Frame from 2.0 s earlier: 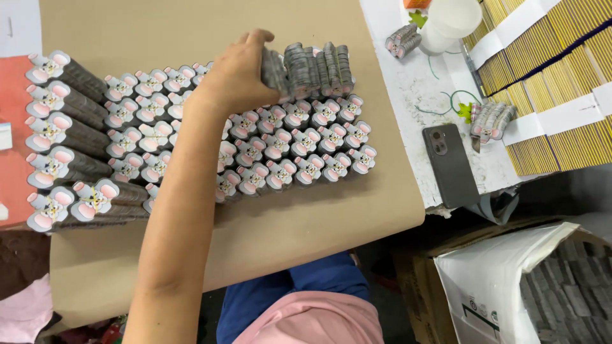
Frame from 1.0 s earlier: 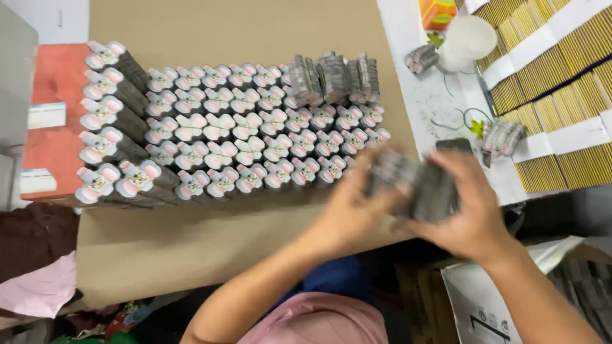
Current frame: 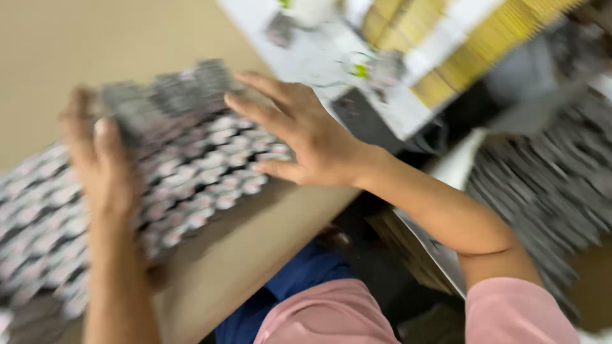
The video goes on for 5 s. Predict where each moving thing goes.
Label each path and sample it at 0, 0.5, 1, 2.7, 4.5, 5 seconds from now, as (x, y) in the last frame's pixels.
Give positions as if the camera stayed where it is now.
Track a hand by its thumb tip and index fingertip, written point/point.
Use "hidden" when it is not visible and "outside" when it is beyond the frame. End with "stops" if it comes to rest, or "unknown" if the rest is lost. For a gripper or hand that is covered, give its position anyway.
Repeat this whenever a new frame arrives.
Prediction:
bunch of gray mouse cutout bundles: (132, 113) hidden hidden hidden (63, 157) (63, 157)
bunch of gray mouse cutout bundles: hidden outside outside (93, 89) (76, 116) (76, 116)
right hand: (262, 169)/(232, 101) outside (587, 189)/outside unknown

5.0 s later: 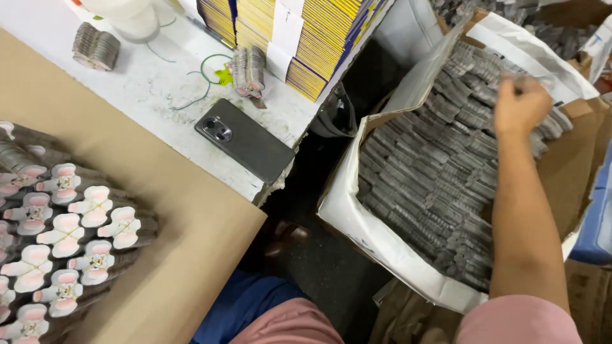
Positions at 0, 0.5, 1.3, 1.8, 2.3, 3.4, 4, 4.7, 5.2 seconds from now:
bunch of gray mouse cutout bundles: hidden (470, 65) (450, 71) (407, 102) (274, 196) outside hidden hidden hidden
right hand: (508, 81)/(512, 88) (450, 79)/(482, 67) (414, 103)/(443, 64) unknown

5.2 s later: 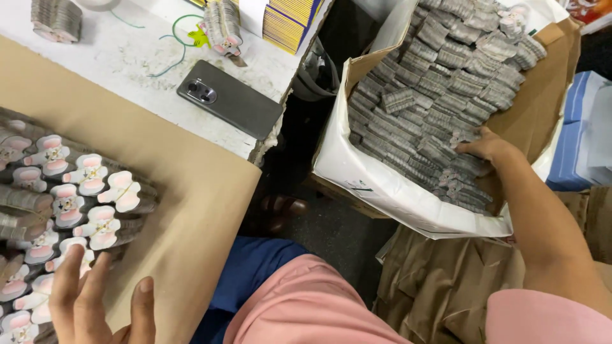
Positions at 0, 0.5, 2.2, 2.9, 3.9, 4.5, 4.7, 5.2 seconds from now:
gray bundle of mouse cutouts: (466, 139) (454, 111) outside outside outside outside stops
gray bundle of mouse cutouts: (469, 164) (423, 152) outside outside outside outside outside outside
gray bundle of mouse cutouts: hidden hidden hidden (19, 171) outside stops
left hand: (144, 277)/(105, 264) (318, 269)/(277, 209) outside outside outside outside outside outside
right hand: (454, 150)/(473, 131) (439, 151)/(452, 97) unknown

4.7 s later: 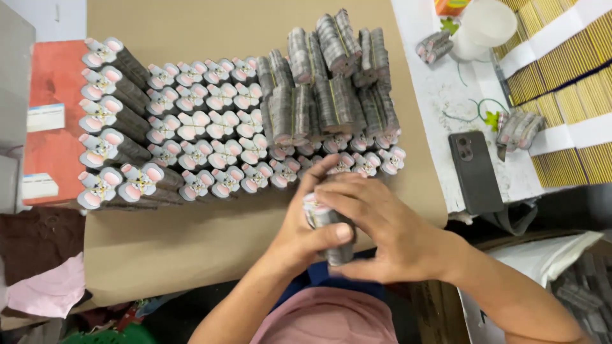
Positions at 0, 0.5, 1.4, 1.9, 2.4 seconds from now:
gray bundle of mouse cutouts: (330, 227) (356, 90) (356, 96) stops
left hand: (341, 232)/(332, 160) (321, 180)/(270, 124) (380, 222)/(365, 190) (366, 251)/(367, 234) (407, 284)/(400, 218)
right hand: (342, 279)/(325, 194) (372, 124)/(368, 70) outside outside unknown

